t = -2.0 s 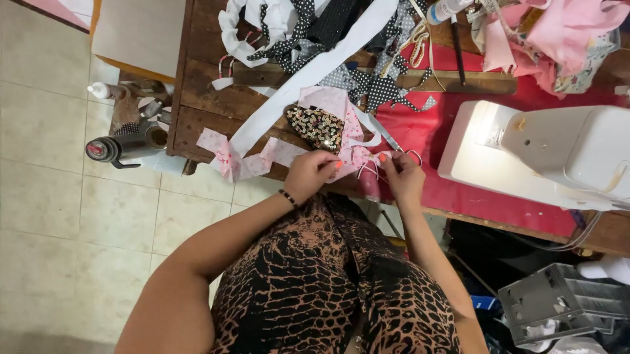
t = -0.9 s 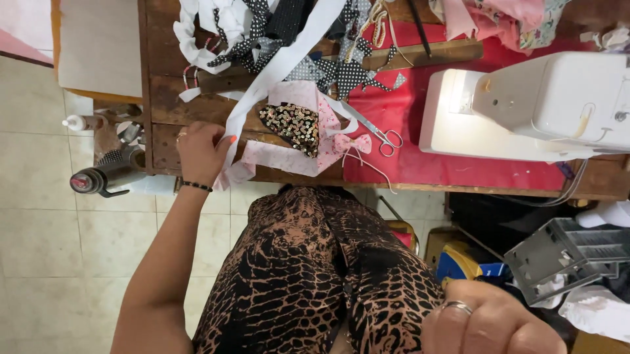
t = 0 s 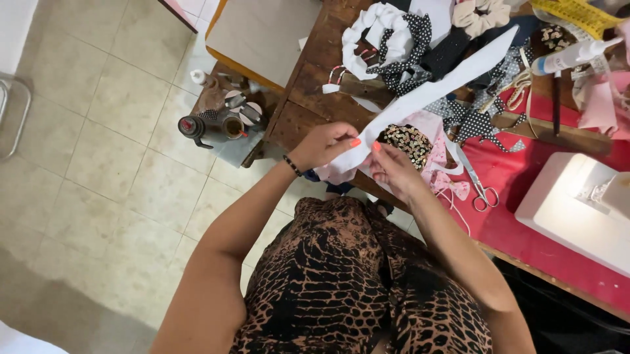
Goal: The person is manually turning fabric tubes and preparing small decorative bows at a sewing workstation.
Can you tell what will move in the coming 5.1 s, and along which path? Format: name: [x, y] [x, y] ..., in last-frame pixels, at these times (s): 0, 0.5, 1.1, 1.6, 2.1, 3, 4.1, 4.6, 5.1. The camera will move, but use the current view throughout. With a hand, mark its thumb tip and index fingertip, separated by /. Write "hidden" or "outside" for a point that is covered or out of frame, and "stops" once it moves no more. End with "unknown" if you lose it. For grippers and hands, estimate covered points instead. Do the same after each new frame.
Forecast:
long white fabric tube: [425, 93] [429, 97] [568, 42] [553, 71] [471, 78] [455, 108] [448, 115] [438, 111] [439, 118]
pink floral fabric strip: [345, 171] [369, 148] [369, 143] [356, 143] stops
left hand: [355, 140]/[359, 136] [360, 149]/[343, 140] [388, 154]/[383, 89] [426, 162]/[434, 153] [419, 168]/[433, 167] [479, 149]/[468, 151] [451, 233]/[458, 206] [410, 203]/[415, 197] [422, 223]/[417, 211]
right hand: [371, 147]/[368, 149] [487, 63]/[485, 79] outside outside [506, 107]/[505, 111] [446, 223]/[442, 234] [460, 216]/[453, 230] [446, 237]/[440, 233] [417, 232]/[412, 229]

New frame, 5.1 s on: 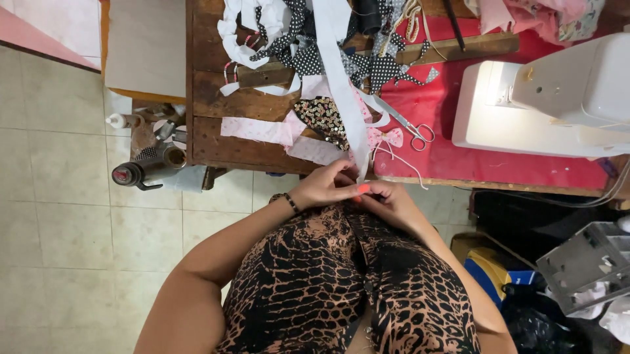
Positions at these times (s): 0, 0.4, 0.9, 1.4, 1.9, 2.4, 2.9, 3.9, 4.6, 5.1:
metal scissors: [408, 126] [405, 124] [404, 119] [422, 204] [400, 204] [401, 201] [420, 167] [428, 96] stops
left hand: [361, 188]/[357, 176] [339, 173]/[337, 160] [340, 175]/[350, 166] [359, 183]/[374, 162] [367, 183]/[381, 158] [368, 182]/[379, 157] [359, 181]/[372, 160] [320, 110]/[328, 100] [386, 175]/[387, 169] [382, 172]/[381, 168]
right hand: [357, 199]/[352, 197] [411, 156]/[404, 139] [420, 135]/[423, 122] [439, 235]/[428, 228] [407, 230]/[404, 225] [406, 231]/[403, 224] [418, 193]/[416, 181] [414, 163]/[417, 156] [390, 176]/[404, 170] [392, 175]/[400, 168]

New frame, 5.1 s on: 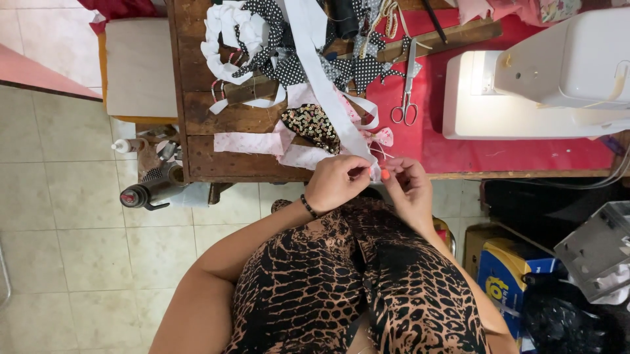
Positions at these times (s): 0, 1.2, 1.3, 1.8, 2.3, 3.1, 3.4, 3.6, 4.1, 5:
left hand: [371, 170]/[370, 166] [362, 179]/[371, 168] [360, 178]/[370, 167] [362, 180]/[371, 168] [360, 174]/[366, 168] [367, 191]/[369, 185] [363, 181]/[363, 170] [361, 179]/[361, 170] [354, 173]/[344, 158] [356, 179]/[348, 164]
right hand: [381, 172]/[389, 165] [367, 184]/[367, 181] [367, 185]/[366, 181] [371, 181]/[373, 176] [373, 173]/[369, 179] [373, 173]/[371, 171] [377, 170]/[369, 173] [378, 168]/[369, 175] [370, 171]/[371, 171] [369, 171]/[365, 172]

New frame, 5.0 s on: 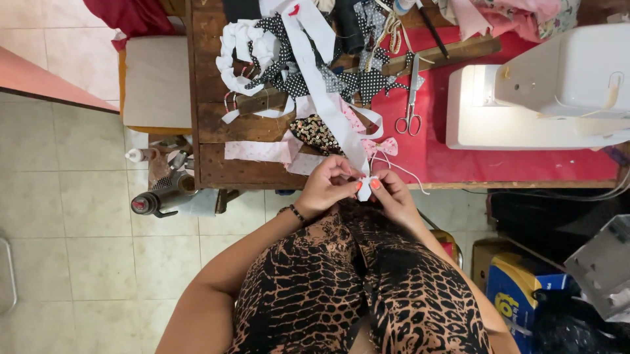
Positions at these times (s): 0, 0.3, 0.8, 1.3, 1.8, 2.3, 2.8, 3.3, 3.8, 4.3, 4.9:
long white fabric tube: [319, 90] [319, 93] [320, 97] [321, 98] [330, 95] [374, 116] [354, 130] [345, 179] [355, 209] [355, 205] [351, 194]
left hand: [361, 187]/[353, 172] [359, 186]/[354, 171] [363, 195]/[359, 179] [357, 187]/[344, 180] [354, 187]/[347, 173] [392, 205]/[392, 186] [384, 219]/[372, 229] [410, 253]/[399, 252] [400, 248]/[391, 249] [389, 238]/[381, 239] [388, 235]/[378, 232]
right hand: [374, 179]/[370, 180] [371, 179]/[373, 177] [372, 180]/[371, 178] [376, 176]/[374, 175] [370, 181]/[369, 178] [421, 187]/[414, 182] [404, 206]/[402, 205] [407, 239]/[404, 238] [406, 234]/[404, 230] [396, 232]/[397, 229] [394, 222]/[393, 220]

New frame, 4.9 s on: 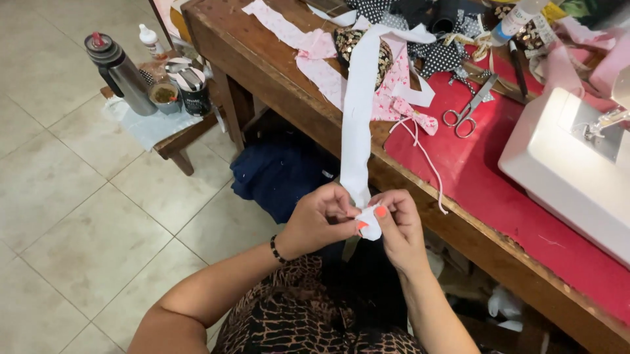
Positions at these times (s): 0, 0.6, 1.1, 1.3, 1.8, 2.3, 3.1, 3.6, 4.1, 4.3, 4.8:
long white fabric tube: [358, 113] [357, 117] [342, 118] [347, 122] [344, 116] [345, 122] [344, 121] [335, 124] stops
left hand: [360, 224]/[349, 212] [362, 223]/[347, 205] [352, 209]/[336, 206] [357, 217]/[343, 213] [360, 203]/[354, 198] [363, 220]/[350, 221] [363, 218]/[348, 224] [364, 222]/[355, 227] [362, 214]/[353, 218] [366, 224]/[356, 225] [361, 215]/[360, 207]
right hand: [381, 206]/[381, 207] [381, 206]/[377, 202] [372, 216]/[369, 208] [378, 215]/[376, 214] [383, 219]/[383, 221] [377, 219]/[377, 222] [378, 218]/[376, 221] [371, 223]/[373, 218] [377, 222]/[376, 221] [374, 221]/[373, 220] [385, 225]/[391, 228]

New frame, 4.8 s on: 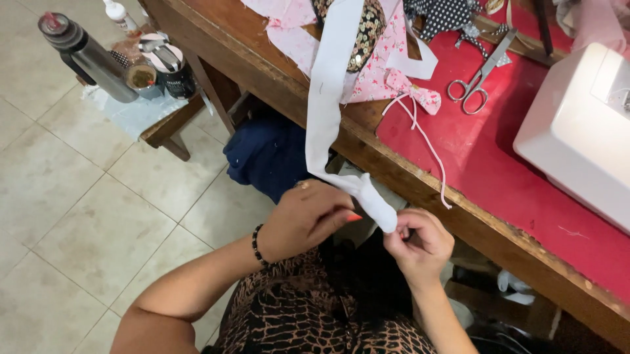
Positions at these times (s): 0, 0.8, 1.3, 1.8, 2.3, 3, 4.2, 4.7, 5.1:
long white fabric tube: [323, 108] [326, 105] [339, 174] [353, 175] [407, 239] [394, 231] [388, 228] [387, 230] [349, 214]
left hand: [355, 216]/[354, 207] [350, 191]/[342, 191] [320, 322]/[324, 312] [403, 276]/[401, 269] [391, 225]/[391, 222] [396, 234]/[388, 235] [383, 240]/[370, 236] [385, 238]/[378, 241] [394, 250]/[390, 247]
right hand: [385, 220]/[391, 224] [384, 237]/[390, 237] [400, 293]/[400, 283] [443, 300]/[448, 300] [427, 257]/[431, 255] [403, 241]/[406, 243] [394, 237]/[394, 242] [394, 241]/[392, 239] [391, 250]/[390, 244]

